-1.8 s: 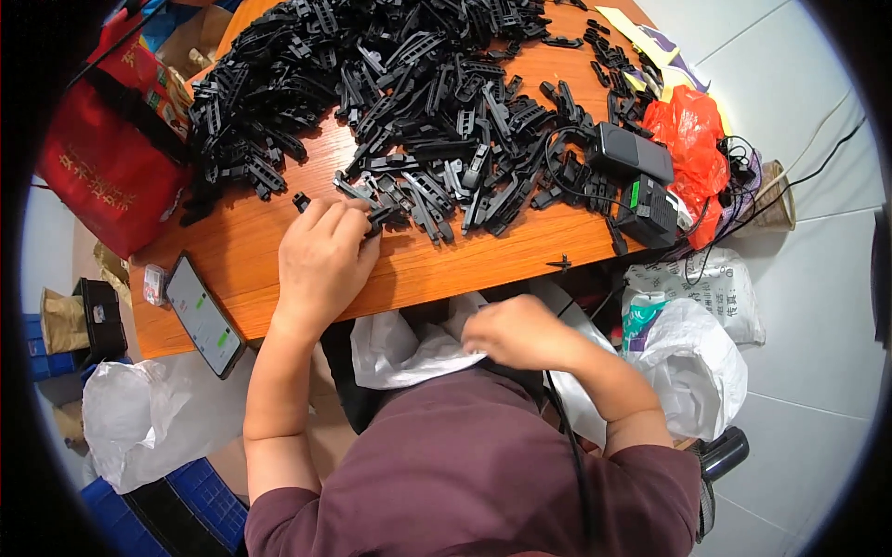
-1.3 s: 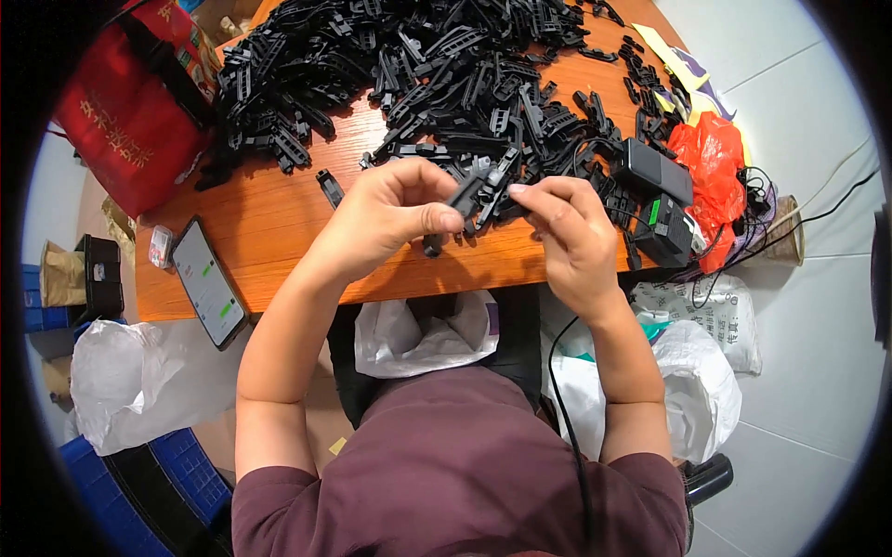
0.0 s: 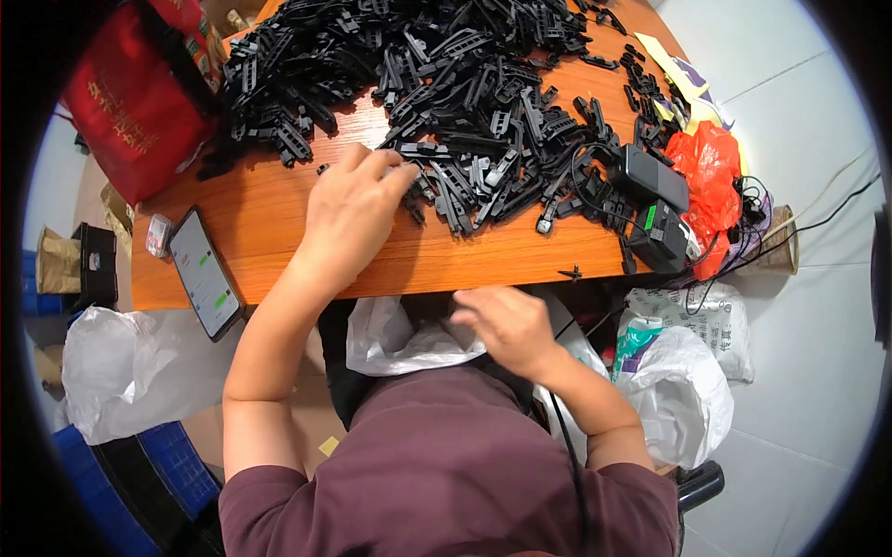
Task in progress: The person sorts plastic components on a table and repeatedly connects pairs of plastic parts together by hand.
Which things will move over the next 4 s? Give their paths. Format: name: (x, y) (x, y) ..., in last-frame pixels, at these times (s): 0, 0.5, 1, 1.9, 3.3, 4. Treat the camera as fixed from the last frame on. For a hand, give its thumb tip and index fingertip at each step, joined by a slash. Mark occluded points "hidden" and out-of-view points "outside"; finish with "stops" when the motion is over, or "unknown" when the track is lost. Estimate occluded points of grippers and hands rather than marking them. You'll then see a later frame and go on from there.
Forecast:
black plastic clip lever: hidden (377, 164) (468, 206) (468, 301) hidden hidden
black plastic clip base: (551, 217) (549, 200) (454, 235) (467, 319) hidden hidden
black plastic clip lever: (329, 190) (329, 190) (329, 190) (329, 190) (337, 164) (431, 221)
black plastic clip base: hidden hidden hidden hidden (386, 162) (442, 232)
left hand: (388, 190)/(408, 168) (381, 157)/(372, 158) (464, 198)/(465, 207) (452, 325)/(464, 288) (319, 136)/(340, 143) (424, 245)/(424, 204)
right hand: (458, 319)/(462, 298) (560, 210)/(551, 194) (476, 247)/(482, 225) (476, 319)/(489, 294) (418, 175)/(413, 162) (439, 241)/(439, 193)

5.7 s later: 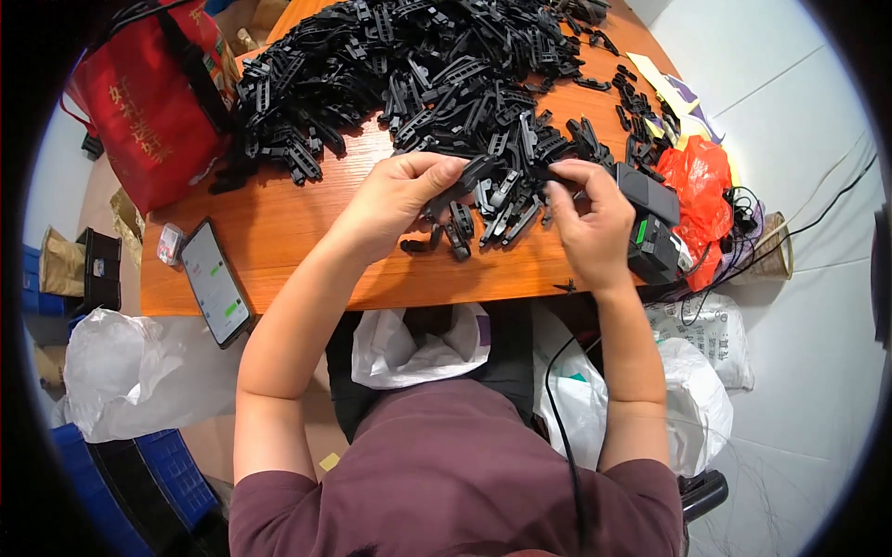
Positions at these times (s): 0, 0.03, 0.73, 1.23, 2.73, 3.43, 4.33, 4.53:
black plastic clip lever: (460, 185) (464, 185) (492, 224) hidden hidden hidden hidden hidden
black plastic clip base: (562, 180) (551, 185) (496, 242) hidden hidden hidden hidden hidden
black plastic clip lever: hidden hidden hidden hidden (481, 185) (497, 212) hidden hidden
black plastic clip base: hidden hidden hidden hidden (492, 209) (501, 231) hidden hidden
left hand: (457, 156)/(472, 169) (462, 156)/(476, 170) (474, 253)/(482, 208) (426, 227)/(432, 197) (476, 178)/(477, 180) (480, 240)/(489, 197) (460, 153)/(451, 153) (433, 141)/(425, 136)
right hand: (552, 188)/(554, 174) (545, 188)/(546, 173) (510, 234)/(531, 187) (461, 336)/(464, 316) (501, 222)/(500, 201) (503, 228)/(521, 190) (496, 197)/(492, 188) (495, 184)/(493, 174)

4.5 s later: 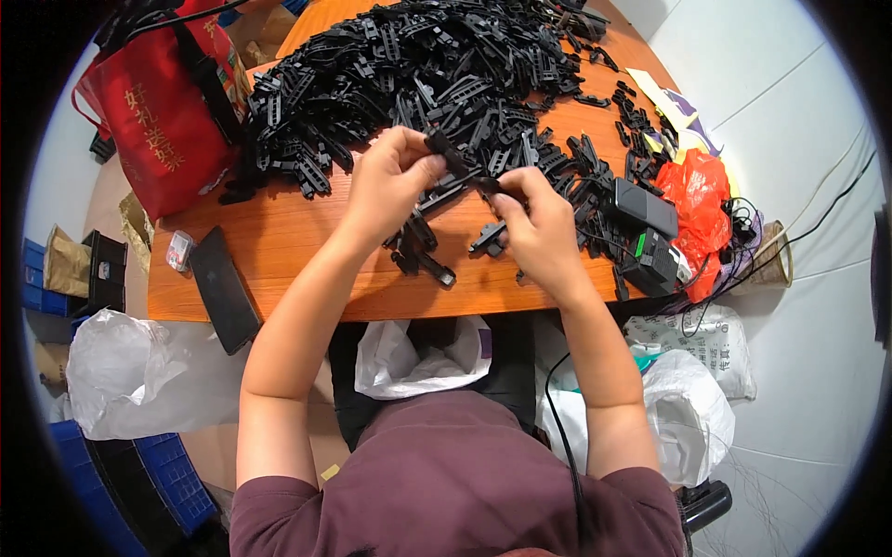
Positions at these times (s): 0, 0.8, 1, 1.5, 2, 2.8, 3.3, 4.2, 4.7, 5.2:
black plastic clip lever: (446, 153) (453, 214) (453, 222) (449, 248) hidden hidden hidden hidden hidden hidden
black plastic clip base: (488, 187) (457, 229) (454, 241) (455, 270) hidden hidden hidden hidden hidden hidden
black plastic clip lever: hidden hidden hidden hidden hidden (462, 162) (506, 200) hidden hidden hidden
black plastic clip base: hidden hidden hidden hidden hidden (500, 194) (496, 227) hidden hidden hidden
black plastic clip lever: hidden hidden hidden hidden hidden hidden hidden (434, 182) (423, 160) (454, 193)
black plastic clip base: hidden hidden hidden hidden hidden hidden hidden (439, 201) (461, 176) (466, 208)
left hand: (437, 159)/(429, 154) (452, 244)/(453, 193) (448, 258)/(454, 208) (440, 284)/(451, 227) (446, 186)/(435, 180) (468, 177)/(456, 161) (498, 219)/(499, 198) (419, 190)/(417, 178) (425, 172)/(431, 156) (452, 173)/(464, 158)
right hand: (496, 200)/(494, 190) (458, 254)/(482, 198) (463, 255)/(487, 208) (463, 291)/(479, 245) (483, 228)/(497, 226) (519, 197)/(506, 178) (505, 232)/(513, 213) (468, 344)/(477, 328) (487, 177)/(477, 167) (489, 209)/(475, 183)

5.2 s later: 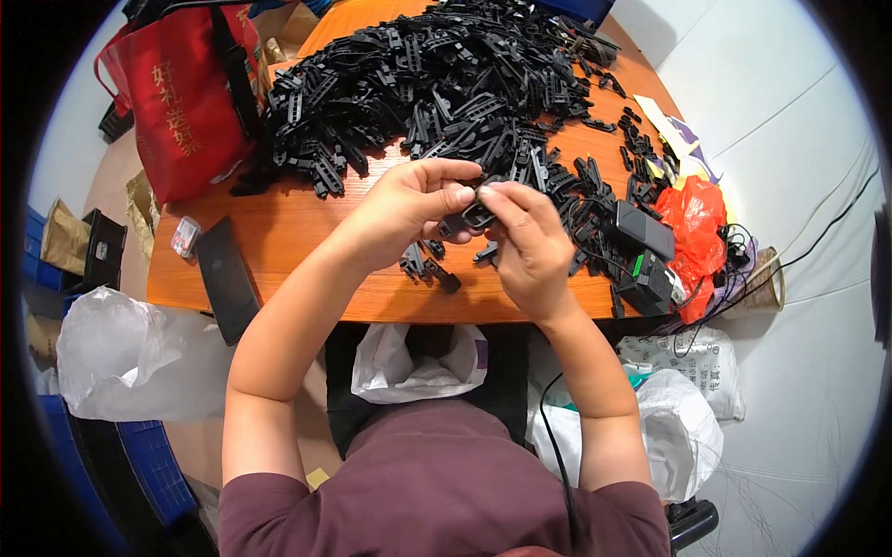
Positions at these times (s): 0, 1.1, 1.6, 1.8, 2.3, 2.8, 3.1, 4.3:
black plastic clip lever: (467, 203) (502, 227) (489, 278) (477, 332) hidden hidden hidden hidden
black plastic clip base: (478, 217) (503, 244) (498, 290) (476, 340) hidden hidden hidden hidden
black plastic clip lever: hidden hidden hidden hidden (427, 180) (455, 189) (469, 198) hidden
left hand: (466, 184)/(477, 170) (499, 270)/(499, 217) (476, 310)/(494, 266) (441, 252)/(447, 225) (416, 181)/(405, 183) (445, 191)/(462, 186) (456, 242)/(470, 190) (409, 190)/(399, 179)
right hand: (499, 221)/(489, 194) (516, 255)/(528, 244) (500, 301)/(514, 266) (495, 347)/(498, 327) (475, 173)/(479, 167) (467, 216)/(469, 195) (479, 228)/(484, 209) (502, 200)/(506, 193)

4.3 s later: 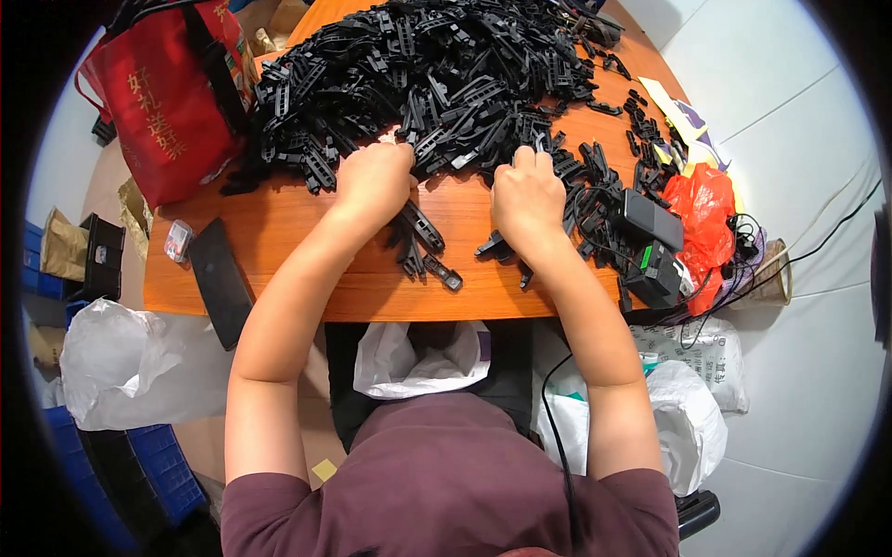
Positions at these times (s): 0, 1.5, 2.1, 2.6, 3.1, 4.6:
black plastic clip lever: hidden hidden hidden (430, 141) (466, 167) hidden
black plastic clip base: hidden hidden hidden (448, 158) (469, 187) hidden
left hand: (408, 181)/(397, 169) (470, 250)/(480, 214) (445, 174)/(439, 160) (417, 147)/(408, 144) (452, 161)/(472, 157) (424, 152)/(429, 144)
right hand: (505, 189)/(509, 183) (503, 242)/(504, 200) (490, 215)/(495, 208) (453, 189)/(452, 182) (483, 194)/(492, 175) (546, 211)/(537, 200)

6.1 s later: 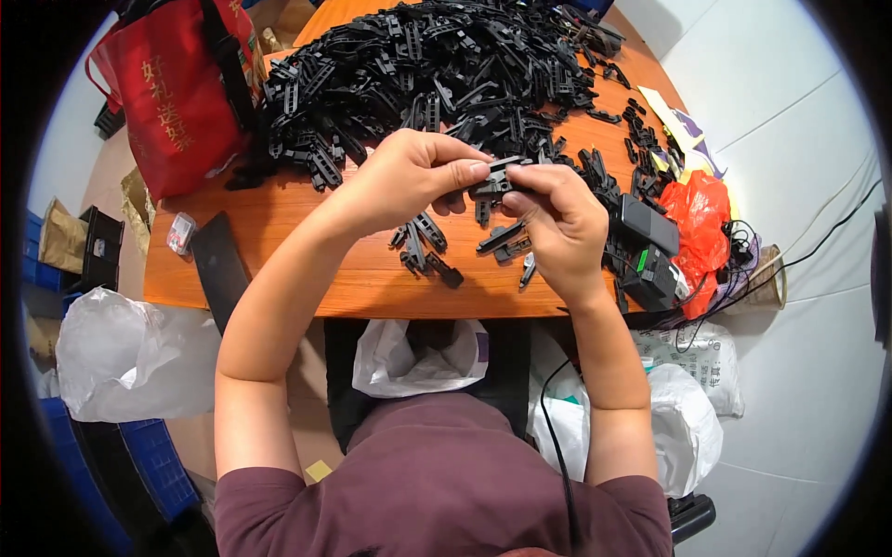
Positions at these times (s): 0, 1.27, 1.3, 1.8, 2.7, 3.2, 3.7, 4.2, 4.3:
black plastic clip lever: hidden (484, 174) (484, 174) (381, 144) (464, 175) (455, 209) hidden hidden hidden
black plastic clip base: hidden hidden hidden (415, 167) (461, 193) (462, 224) hidden hidden hidden
left hand: (486, 167)/(489, 170) (480, 193)/(474, 178) (477, 190)/(473, 173) (378, 151)/(380, 125) (464, 215)/(459, 155) (452, 239)/(452, 189) (467, 180)/(457, 175) (439, 160)/(438, 130) (441, 158)/(439, 129)
right hand: (506, 196)/(506, 170) (507, 241)/(512, 234) (513, 225)/(517, 220) (432, 171)/(433, 159) (478, 204)/(491, 193) (468, 239)/(487, 197) (463, 356)/(457, 336) (535, 246)/(535, 238) (520, 255)/(517, 245)

